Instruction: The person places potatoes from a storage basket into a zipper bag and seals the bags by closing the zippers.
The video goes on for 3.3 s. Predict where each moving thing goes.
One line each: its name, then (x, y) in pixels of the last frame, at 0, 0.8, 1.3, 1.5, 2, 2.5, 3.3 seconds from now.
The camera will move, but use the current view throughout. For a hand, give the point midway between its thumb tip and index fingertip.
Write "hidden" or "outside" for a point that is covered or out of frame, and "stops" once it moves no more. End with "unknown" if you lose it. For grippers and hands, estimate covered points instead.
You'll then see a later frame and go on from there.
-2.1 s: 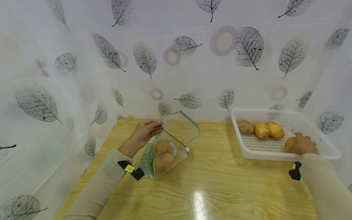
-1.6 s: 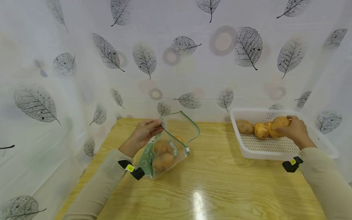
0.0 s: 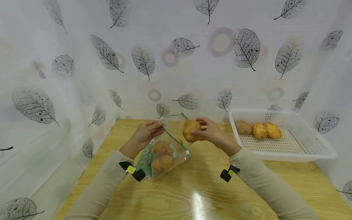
clear zipper bag with green trim: (167, 148) (166, 148) (166, 148) (166, 148) (164, 143) (161, 134) (158, 131)
golden-brown potato: (192, 131) (185, 136) (185, 136) (185, 136) (182, 132) (166, 138) hidden
left hand: (161, 123) (159, 122) (160, 121) (160, 121) (153, 116) (144, 105) (142, 102)
right hand: (194, 125) (205, 123) (202, 134) (197, 136) (194, 130) (192, 119) (191, 117)

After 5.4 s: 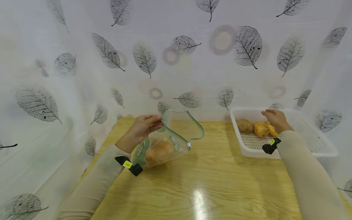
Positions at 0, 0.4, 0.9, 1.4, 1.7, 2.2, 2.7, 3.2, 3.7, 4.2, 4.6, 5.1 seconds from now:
round yellow potato: (261, 129) (261, 129) (261, 129) (261, 129) (261, 129) (260, 129) (261, 129) (248, 117) (218, 118) (201, 129) (197, 131) (185, 142)

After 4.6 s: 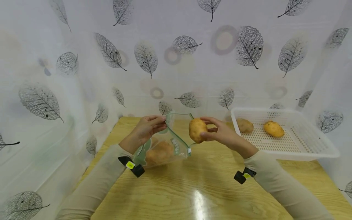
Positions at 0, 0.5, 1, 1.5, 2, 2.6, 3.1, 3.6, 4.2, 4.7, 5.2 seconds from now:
round yellow potato: (198, 131) (185, 141) hidden hidden hidden hidden hidden hidden hidden hidden hidden
right hand: (200, 126) (199, 127) (211, 122) (231, 110) (245, 102) (247, 111) (244, 122) (241, 125) (242, 125) (240, 126) (245, 123)

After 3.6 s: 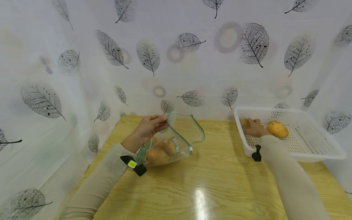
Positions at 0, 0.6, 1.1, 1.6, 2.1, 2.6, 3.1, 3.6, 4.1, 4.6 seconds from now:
dull brown potato: (247, 126) (248, 126) (248, 126) (249, 124) (246, 114) (215, 121) (196, 129) (188, 131) (179, 131) hidden
right hand: (245, 125) (246, 125) (244, 125) (249, 123) (246, 112) (221, 118) (201, 126) (192, 130) (185, 130) (196, 125)

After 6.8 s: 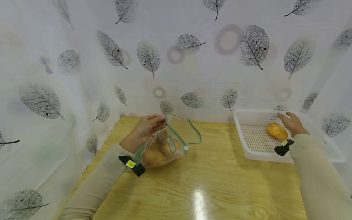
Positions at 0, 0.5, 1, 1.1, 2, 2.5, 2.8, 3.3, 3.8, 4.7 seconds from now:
oval yellow potato with dark spots: (277, 131) (276, 132) (274, 130) (274, 130) (270, 133) (273, 137) (275, 139) (275, 141) (271, 127) (209, 124)
right hand: (286, 112) (277, 121) (270, 131) (271, 132) (268, 132) (265, 130) (269, 134) (272, 139) (270, 126) (210, 119)

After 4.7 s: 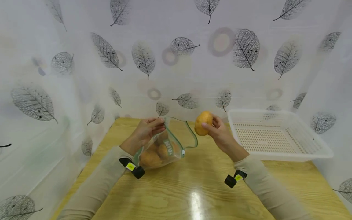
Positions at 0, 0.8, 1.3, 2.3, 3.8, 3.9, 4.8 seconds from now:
clear zipper bag with green trim: (163, 146) (163, 147) (164, 147) (164, 150) (164, 155) (164, 155) (167, 155)
oval yellow potato with dark spots: (204, 123) (183, 140) (181, 142) (181, 146) (185, 146) (185, 146) hidden
left hand: (163, 120) (164, 120) (165, 120) (172, 125) (199, 132) (199, 133) (182, 115)
right hand: (205, 119) (189, 136) (194, 142) (184, 163) (186, 172) unknown

